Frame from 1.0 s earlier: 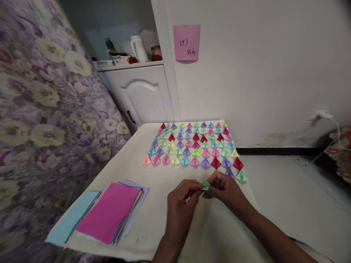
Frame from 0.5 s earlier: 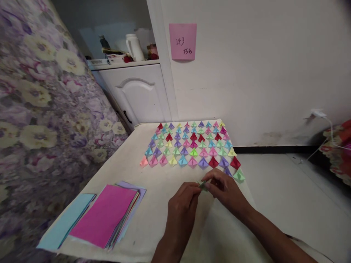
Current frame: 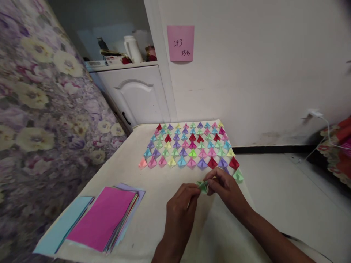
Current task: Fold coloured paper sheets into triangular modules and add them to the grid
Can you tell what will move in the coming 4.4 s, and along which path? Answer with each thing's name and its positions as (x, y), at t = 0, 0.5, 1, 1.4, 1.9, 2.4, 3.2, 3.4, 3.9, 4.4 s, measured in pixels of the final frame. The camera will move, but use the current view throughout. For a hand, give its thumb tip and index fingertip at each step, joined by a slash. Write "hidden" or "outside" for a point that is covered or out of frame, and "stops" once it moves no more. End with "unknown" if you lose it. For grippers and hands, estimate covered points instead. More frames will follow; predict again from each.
green folded paper module: (203, 187) (204, 186) (204, 186) (205, 187) (205, 186) (203, 187) (200, 189) (200, 192) (199, 189) (197, 192)
left hand: (197, 194)/(204, 196) (197, 196)/(205, 196) (200, 198)/(209, 197) (200, 197)/(209, 194) (200, 197)/(206, 190) (196, 196)/(202, 186) (197, 196)/(202, 197) (194, 193)/(198, 192) (198, 189)/(198, 187) (194, 196)/(198, 188)
right hand: (209, 180)/(208, 182) (213, 182)/(208, 185) (212, 185)/(207, 185) (213, 190)/(205, 187) (214, 191)/(206, 188) (210, 188)/(206, 190) (207, 193)/(205, 197) (208, 192)/(207, 195) (205, 193)/(204, 196) (206, 195)/(203, 198)

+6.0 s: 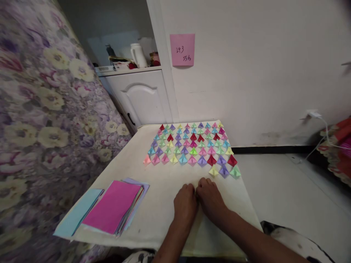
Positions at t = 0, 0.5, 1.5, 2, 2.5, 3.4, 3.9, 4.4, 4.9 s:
left hand: (193, 193)/(194, 195) (193, 193)/(194, 193) (185, 194)/(189, 193) (190, 194)/(191, 199) (189, 195)/(190, 198) (193, 199)/(197, 200) (194, 198)/(199, 199) (190, 181)/(200, 185) (188, 179)/(198, 182)
right hand: (198, 193)/(196, 195) (199, 193)/(196, 194) (200, 194)/(199, 198) (199, 193)/(199, 198) (198, 193)/(199, 198) (200, 193)/(199, 196) (198, 192)/(197, 196) (197, 196)/(197, 200) (203, 184)/(199, 183)

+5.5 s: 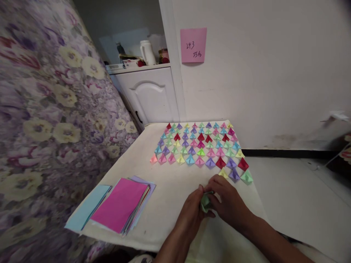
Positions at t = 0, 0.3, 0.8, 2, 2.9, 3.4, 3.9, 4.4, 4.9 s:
green folded paper module: (206, 202) (207, 204) (204, 195) (206, 201) (202, 192) (202, 193) (202, 193) (204, 193) (209, 197)
left hand: (202, 185)/(212, 192) (204, 186)/(215, 195) (201, 184)/(211, 188) (201, 184)/(211, 192) (196, 182)/(203, 185) (197, 183)/(202, 185) (199, 183)/(205, 185) (200, 185)/(206, 185) (190, 184)/(193, 182)
right hand: (212, 194)/(208, 196) (211, 191)/(210, 198) (213, 188)/(210, 187) (210, 190)/(207, 190) (208, 191)/(205, 194) (209, 190)/(205, 191) (211, 195)/(206, 193) (212, 192)/(210, 194) (216, 194)/(210, 192)

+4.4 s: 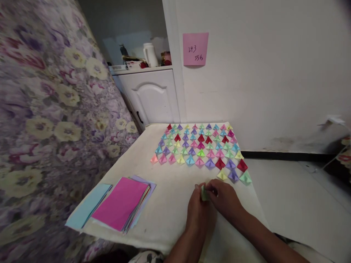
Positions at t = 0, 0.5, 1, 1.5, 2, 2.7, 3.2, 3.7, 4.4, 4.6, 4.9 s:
green folded paper module: (204, 193) (208, 196) (207, 197) (205, 194) (207, 196) (210, 195) (210, 180) (211, 173) stops
left hand: (200, 184)/(206, 185) (190, 183)/(193, 182) (193, 185)/(194, 183) (194, 185)/(194, 183) (199, 188)/(202, 186) (203, 194)/(206, 200) (206, 185)/(208, 190) (211, 178)/(211, 184) (212, 178)/(213, 184) (212, 178)/(213, 184) (213, 179)/(214, 180)
right hand: (211, 192)/(209, 194) (215, 194)/(210, 192) (210, 195)/(210, 196) (210, 193)/(209, 196) (212, 190)/(211, 189) (228, 177)/(225, 178) (232, 174)/(229, 177) (231, 175)/(229, 178) stops

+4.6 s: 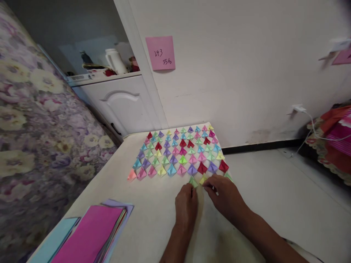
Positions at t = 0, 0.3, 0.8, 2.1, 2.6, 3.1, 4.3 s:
left hand: (193, 190)/(194, 196) (194, 190)/(196, 191) (184, 192)/(185, 182) (186, 189)/(191, 180) (186, 189)/(188, 179) (182, 204)/(187, 194) outside/(96, 250)
right hand: (208, 187)/(205, 190) (208, 187)/(206, 191) (206, 205)/(204, 211) (200, 214)/(200, 219) (200, 215)/(200, 220) (196, 221)/(195, 224) (194, 231)/(194, 236)

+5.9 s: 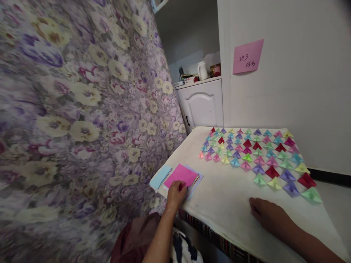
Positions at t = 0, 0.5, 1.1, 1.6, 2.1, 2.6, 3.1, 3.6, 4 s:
magenta paper sheet: (182, 175) (182, 175) (182, 175) (182, 175) (182, 175) (181, 174) (188, 170) (238, 180) (249, 175)
left hand: (184, 187)/(186, 185) (184, 187)/(186, 185) (185, 187)/(186, 185) (185, 186)/(186, 185) (184, 186)/(186, 185) (183, 186)/(186, 185) (188, 181)/(191, 180) (244, 209)/(246, 209) (218, 185)/(219, 179)
right hand: (256, 209)/(256, 214) (256, 210)/(255, 213) (256, 209)/(256, 212) (256, 210)/(255, 212) (256, 209)/(255, 212) (256, 209)/(255, 211) (244, 203)/(244, 209) (254, 188)/(248, 186) (266, 183)/(260, 179)

